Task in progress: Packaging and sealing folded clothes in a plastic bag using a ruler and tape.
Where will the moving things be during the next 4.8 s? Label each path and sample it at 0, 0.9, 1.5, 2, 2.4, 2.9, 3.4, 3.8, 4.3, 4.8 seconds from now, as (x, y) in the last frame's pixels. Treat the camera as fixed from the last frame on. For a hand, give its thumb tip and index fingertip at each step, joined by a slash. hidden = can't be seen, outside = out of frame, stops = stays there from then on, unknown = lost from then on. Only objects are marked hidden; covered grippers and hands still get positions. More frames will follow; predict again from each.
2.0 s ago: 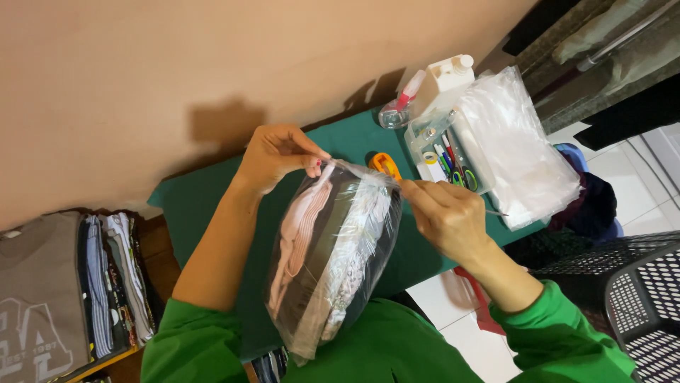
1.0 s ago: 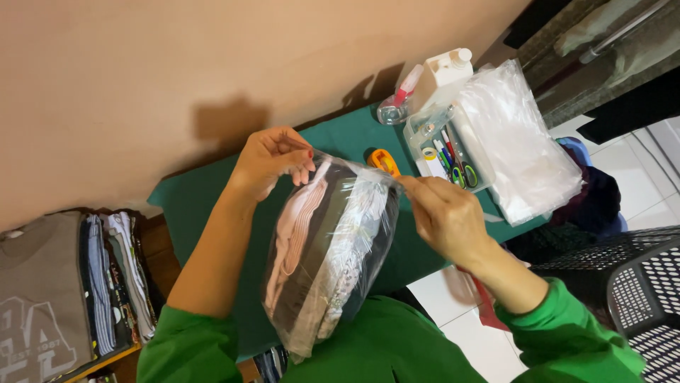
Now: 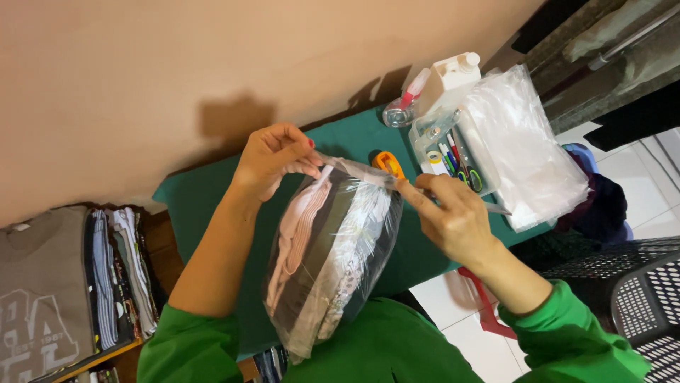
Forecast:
clear plastic bag of folded clothes: (331, 251) (326, 243) (327, 244) (334, 236) (341, 228) (337, 226) (338, 225) (331, 229) (329, 237) (328, 237)
clear plastic ruler: (409, 185) (400, 196) (399, 198) (408, 194) (414, 192) (411, 191) (412, 183) (408, 185) (404, 191) (411, 193)
left hand: (302, 139)/(304, 145) (304, 155)/(299, 120) (341, 182)/(360, 170) (343, 177)/(352, 151) (346, 174)/(354, 147) (344, 168)/(347, 119) (342, 159)/(338, 101) (338, 161)/(335, 107) (336, 168)/(333, 116) (339, 172)/(340, 129)
right hand: (424, 203)/(401, 183) (402, 214)/(378, 188) (456, 205)/(450, 186) (415, 178)/(412, 172) (395, 171)/(396, 171) (397, 174)/(401, 175) (400, 183)/(399, 184) (397, 190)/(400, 184) (399, 185)/(403, 180) (398, 188)/(405, 184)

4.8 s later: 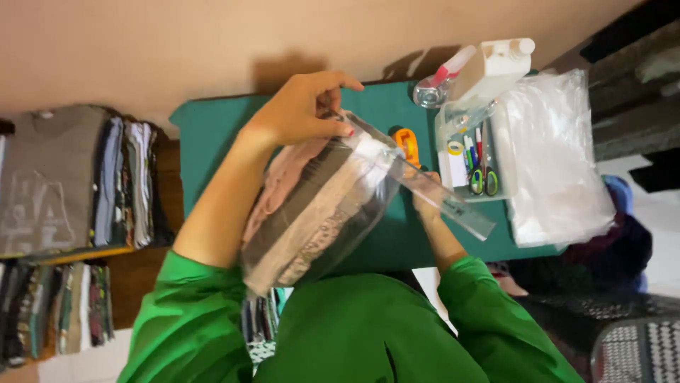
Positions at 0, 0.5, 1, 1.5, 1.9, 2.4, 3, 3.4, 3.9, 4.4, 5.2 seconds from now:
clear plastic ruler: (414, 179) (425, 170) (412, 160) (405, 182) (412, 184) (418, 188) (412, 191) (406, 179) (408, 178) (410, 180) (377, 156)
left hand: (347, 140)/(358, 96) (360, 124)/(369, 108) (359, 127)/(364, 117) (358, 128)/(354, 105) (358, 133)/(351, 108) (360, 135)/(351, 106) (357, 130)/(352, 105) (353, 138)/(343, 104) (355, 137)/(345, 103) (357, 133)/(345, 107) (350, 164)/(365, 154)
right hand: (412, 179)/(420, 176) (406, 233)/(416, 228) (388, 170)/(395, 155) (362, 156)/(351, 141) (365, 157)/(351, 144) (365, 161)/(353, 144) (360, 155)/(356, 129) (365, 159)/(390, 125) (371, 148)/(384, 135) (364, 167)/(395, 134) (406, 189)/(405, 161)

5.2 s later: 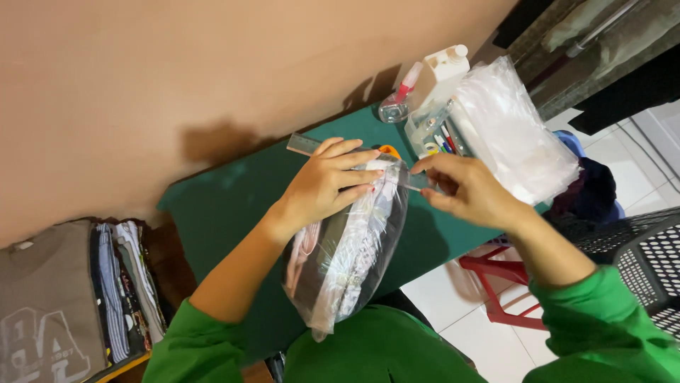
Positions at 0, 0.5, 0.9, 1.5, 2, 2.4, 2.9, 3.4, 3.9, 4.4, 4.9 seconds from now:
clear plastic ruler: (388, 176) (405, 182) (441, 194) (501, 222) (457, 213) (482, 194) (438, 183) (383, 209) (359, 239) (322, 303) (318, 313)
left hand: (366, 191)/(377, 177) (362, 186)/(376, 176) (364, 187)/(376, 178) (358, 201)/(375, 179) (365, 222)/(388, 188) (337, 214)/(352, 179) (283, 317)/(323, 303) (310, 311)/(312, 309) (302, 317)/(315, 306) (302, 331)/(311, 323) (308, 335)/(303, 335)
right hand: (425, 197)/(416, 173) (442, 205)/(431, 183) (494, 219)/(482, 198) (560, 257)/(552, 237) (515, 251)/(502, 230) (512, 244)/(514, 219) (468, 237)/(475, 216) (430, 272)/(431, 239) (414, 294)/(407, 272) (388, 346)/(365, 321) (389, 359)/(361, 336)

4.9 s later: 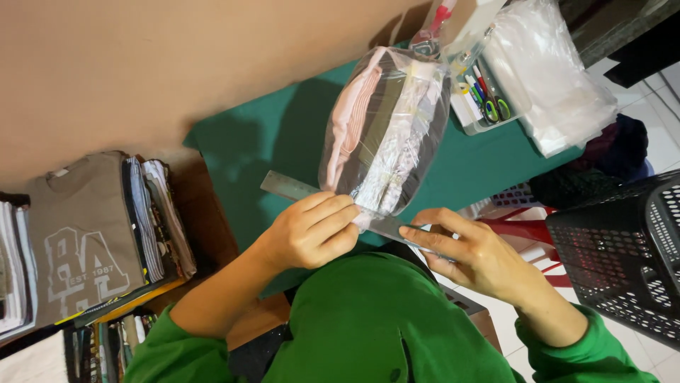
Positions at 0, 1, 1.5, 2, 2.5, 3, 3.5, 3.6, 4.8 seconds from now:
clear plastic ruler: (359, 215) (383, 206) (379, 204) (377, 203) (370, 201) (381, 203) (386, 200) (387, 199) (419, 217)
left hand: (353, 228)/(349, 225) (361, 193)/(359, 172) (354, 195)/(354, 190) (341, 207)/(353, 192) (352, 208)/(354, 200) (359, 190)/(360, 192) (364, 193)/(349, 188) (364, 193)/(342, 186) (347, 187)/(322, 188)
right hand: (428, 261)/(403, 234) (377, 225)/(368, 199) (371, 215)/(365, 190) (371, 213)/(366, 190) (380, 213)/(372, 197) (390, 200)/(389, 197) (390, 197)/(378, 188) (390, 197)/(378, 188) (432, 117)/(433, 115)

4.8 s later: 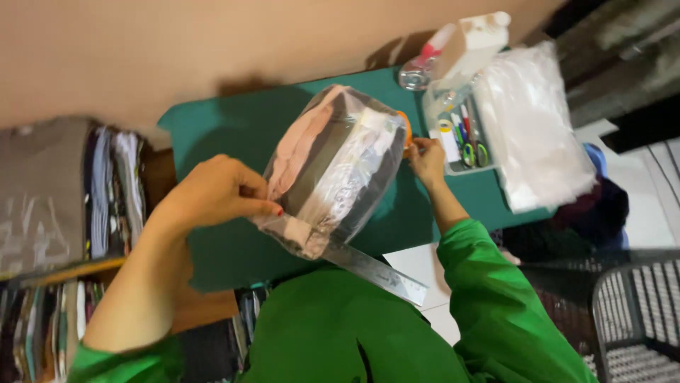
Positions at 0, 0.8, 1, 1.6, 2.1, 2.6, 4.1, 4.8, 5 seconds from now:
clear plastic bag of folded clothes: (333, 170) (334, 175) (334, 174) (333, 175) (336, 172) (320, 179) stops
clear plastic ruler: (342, 255) (342, 264) (342, 263) (344, 265) (343, 267) (323, 276) (319, 274) (315, 280) (315, 281)
left hand: (275, 212)/(252, 208) (276, 222)/(256, 218) (275, 221)/(256, 217) (274, 221)/(255, 217) (278, 216)/(256, 210) (278, 214)/(256, 208) (280, 208)/(268, 192) (281, 217)/(259, 206) (280, 218)/(261, 207)
right hand: (412, 144)/(415, 142) (415, 147)/(412, 153) (416, 152)/(415, 154) (412, 158)/(409, 159) (419, 160)/(418, 160) (339, 213)/(313, 200) (297, 222)/(276, 200) (312, 210)/(318, 178) (298, 228)/(316, 181)

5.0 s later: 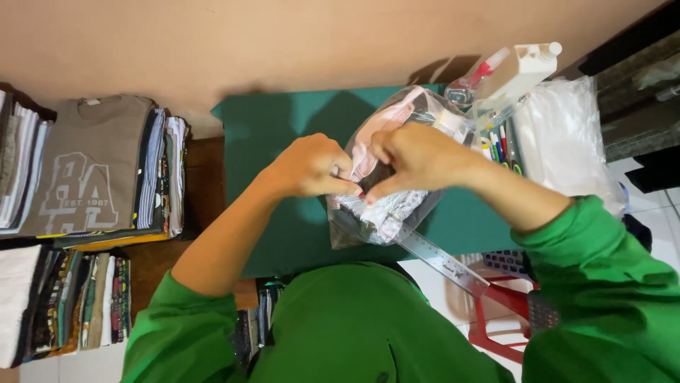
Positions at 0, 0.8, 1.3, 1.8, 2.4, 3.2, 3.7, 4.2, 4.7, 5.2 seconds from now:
clear plastic bag of folded clothes: (395, 165) (395, 162) (399, 160) (395, 153) (407, 155) (403, 166) (368, 167) (379, 186) (347, 199) (318, 191)
clear plastic ruler: (414, 243) (405, 232) (434, 244) (503, 266) (449, 210) (461, 213) stops
left hand: (354, 196)/(334, 185) (351, 188)/(338, 170) (335, 181)/(331, 180) (372, 234)/(364, 183) (412, 224)/(409, 151) (439, 187)/(464, 139) (309, 230)/(320, 221) (321, 215)/(341, 198) (302, 154)/(307, 140) (208, 186)/(215, 178)
right hand: (374, 205)/(397, 163) (410, 269)/(419, 233) (467, 281)/(469, 257) (555, 317)/(561, 299) (467, 250)/(477, 241) (464, 141)/(462, 120) (392, 100)/(365, 87) (390, 171)/(376, 143) (396, 226)/(394, 193) (348, 250)/(337, 217)

